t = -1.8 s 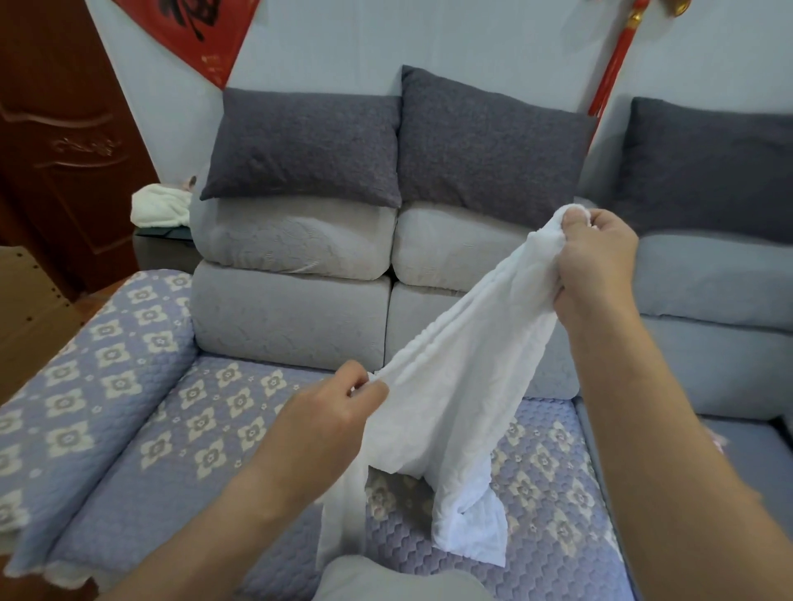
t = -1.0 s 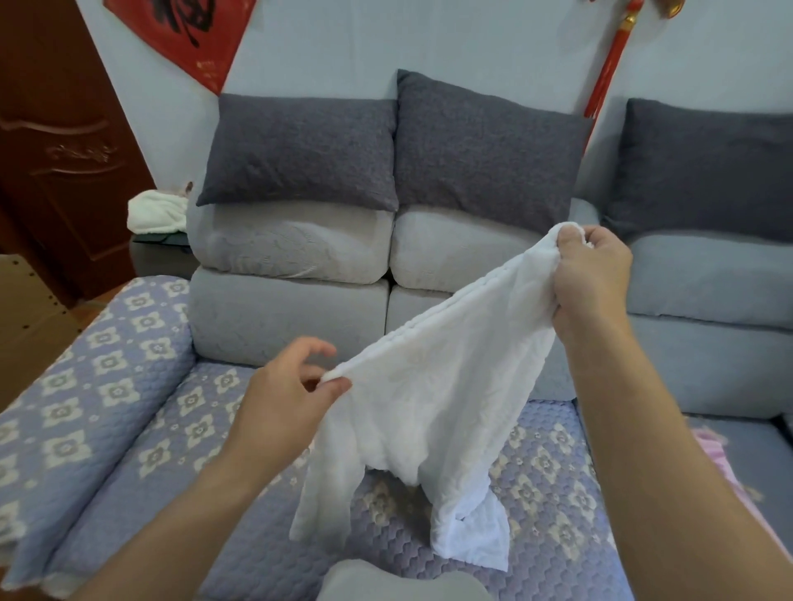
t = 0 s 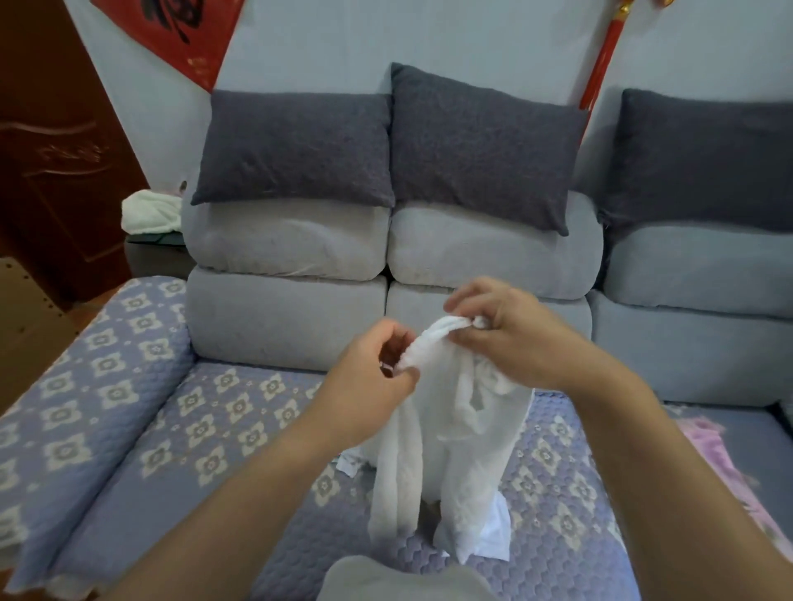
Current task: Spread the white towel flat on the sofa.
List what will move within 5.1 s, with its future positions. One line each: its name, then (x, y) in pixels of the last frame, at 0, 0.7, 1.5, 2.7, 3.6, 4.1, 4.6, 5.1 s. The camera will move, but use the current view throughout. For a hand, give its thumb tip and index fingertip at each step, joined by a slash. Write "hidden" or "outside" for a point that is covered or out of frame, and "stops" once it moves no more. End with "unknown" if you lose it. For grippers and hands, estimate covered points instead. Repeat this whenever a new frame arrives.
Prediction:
white lace-edged towel: (452, 427) (458, 412) (465, 416) (462, 385) (482, 391) (482, 383) stops
left hand: (417, 368)/(416, 357) (424, 374)/(420, 367) (461, 375)/(439, 357) (292, 434)/(314, 430) (415, 476)/(445, 463) (435, 482)/(480, 468) (441, 511)/(458, 526) (437, 439)/(471, 408)
right hand: (447, 329)/(442, 336) (458, 297)/(446, 299) (476, 296)/(463, 301) (524, 252)/(512, 255) (519, 247)/(508, 253) (530, 232)/(522, 232) (547, 229)/(538, 226) (541, 231)/(531, 230)

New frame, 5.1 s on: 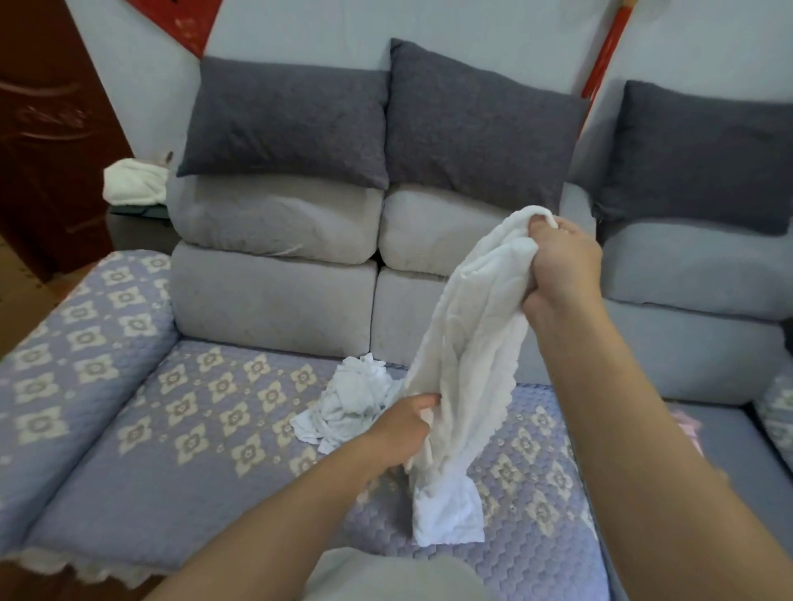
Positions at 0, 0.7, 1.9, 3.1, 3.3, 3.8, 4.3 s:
white lace-edged towel: (468, 372) (478, 370) (412, 413) (405, 430) (410, 429) (453, 451) (427, 442)
left hand: (417, 425)/(453, 396) (500, 472)/(488, 465) (251, 319)/(262, 318) (252, 357)/(259, 353) (260, 355)/(264, 345) (360, 466)/(366, 432) (310, 384)/(299, 390)
right hand: (532, 218)/(523, 217) (551, 212)/(542, 210) (520, 389)/(512, 385) (528, 416)/(519, 407) (528, 409)/(516, 404) (537, 410)/(538, 408) (518, 425)/(508, 421)

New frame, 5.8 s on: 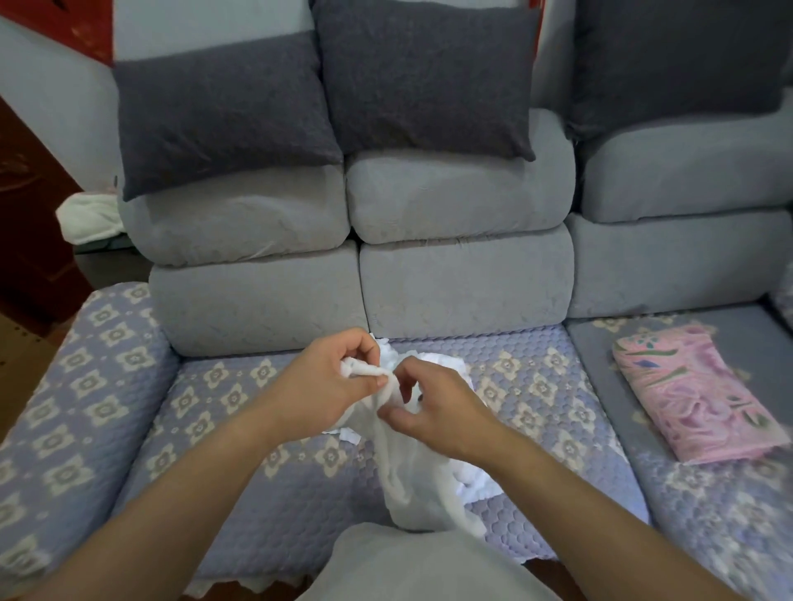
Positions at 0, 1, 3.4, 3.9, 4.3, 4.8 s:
white lace-edged towel: (421, 465) (407, 478) hidden hidden hidden (306, 493)
left hand: (383, 375)/(375, 370) (364, 375)/(357, 380) unknown
right hand: (380, 409)/(398, 395) (373, 419)/(385, 424) unknown

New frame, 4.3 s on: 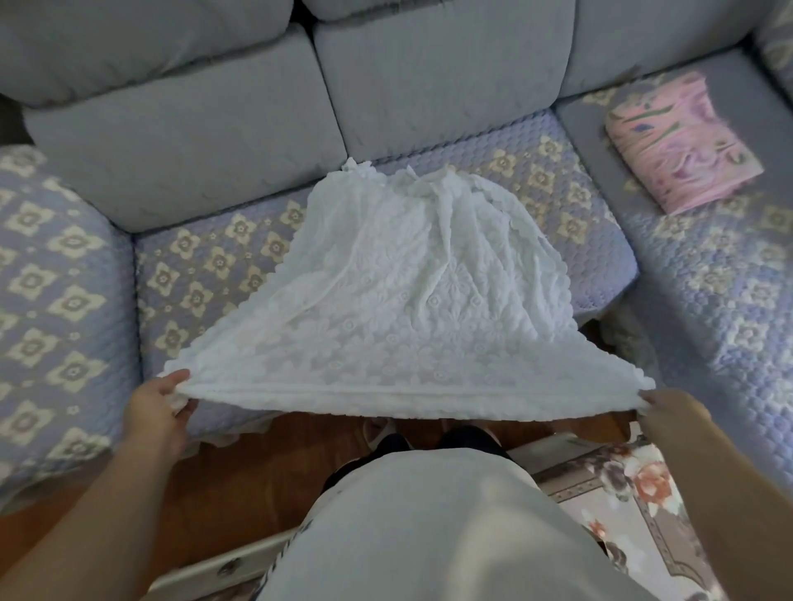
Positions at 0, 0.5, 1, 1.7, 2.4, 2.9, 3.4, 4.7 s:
white lace-edged towel: hidden (396, 279) (373, 270) (359, 288) (357, 266) (369, 290) (422, 133) (371, 156)

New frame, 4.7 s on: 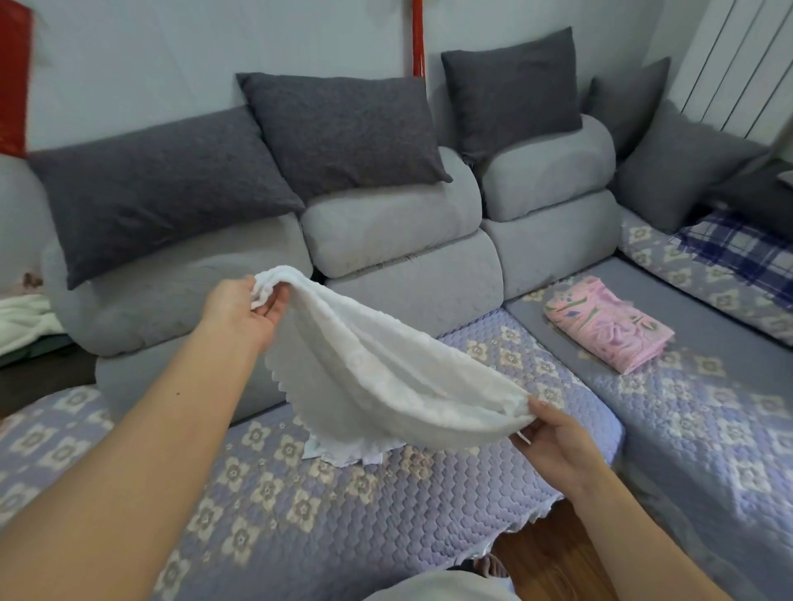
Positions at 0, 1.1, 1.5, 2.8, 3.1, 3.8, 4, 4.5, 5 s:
white lace-edged towel: (390, 372) (422, 402) (414, 413) (392, 415) (388, 409) (385, 418) (394, 425) (398, 442) (392, 443)
left hand: (260, 282)/(270, 276) (324, 300)/(328, 304) (368, 310)/(374, 314) (334, 305)/(340, 307) (334, 309)/(338, 310) (334, 319)/(341, 324) (324, 318)/(331, 322) (295, 350)/(297, 354) (303, 338)/(306, 342)
right hand: (523, 397)/(516, 397) (588, 451)/(585, 443) (476, 427)/(457, 412) (445, 467)/(451, 434) (425, 452)/(436, 427) (410, 383)/(406, 394) (457, 421)/(450, 422) (524, 494)/(523, 491) (509, 519)/(509, 521)

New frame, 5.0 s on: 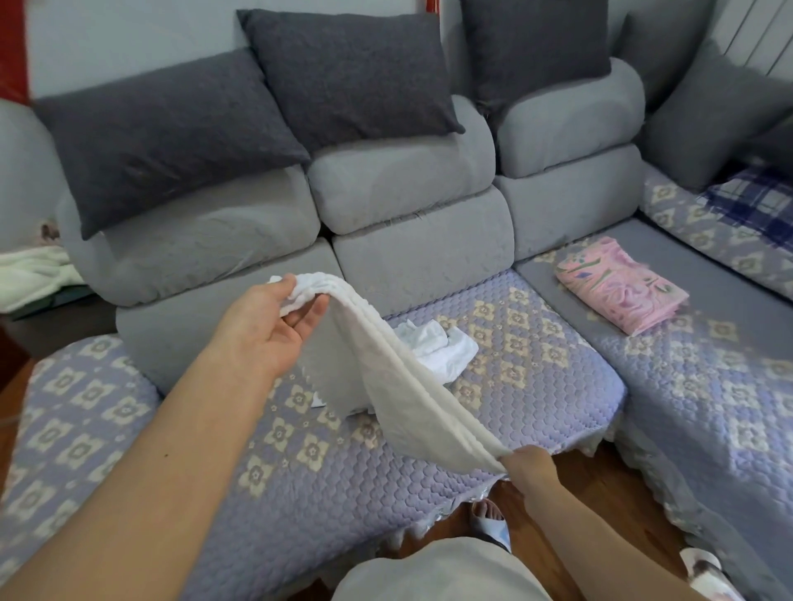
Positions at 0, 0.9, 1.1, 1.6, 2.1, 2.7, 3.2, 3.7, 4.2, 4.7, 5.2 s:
white lace-edged towel: (390, 384) (385, 390) (385, 390) (375, 417) (338, 191) outside (619, 103) outside (451, 298) (366, 362) (374, 396)
left hand: (302, 279)/(305, 282) (271, 316)/(270, 317) (260, 334)/(262, 336) (216, 419)/(220, 418) outside outside outside outside (335, 269)/(339, 263) (245, 347)/(263, 346) (244, 382)/(242, 378)
right hand: (502, 460)/(501, 462) (497, 471)/(485, 443) (514, 440)/(526, 464) (521, 415)/(513, 412) outside outside outside outside (493, 373)/(477, 349) (305, 458)/(316, 466) (447, 430)/(446, 435)

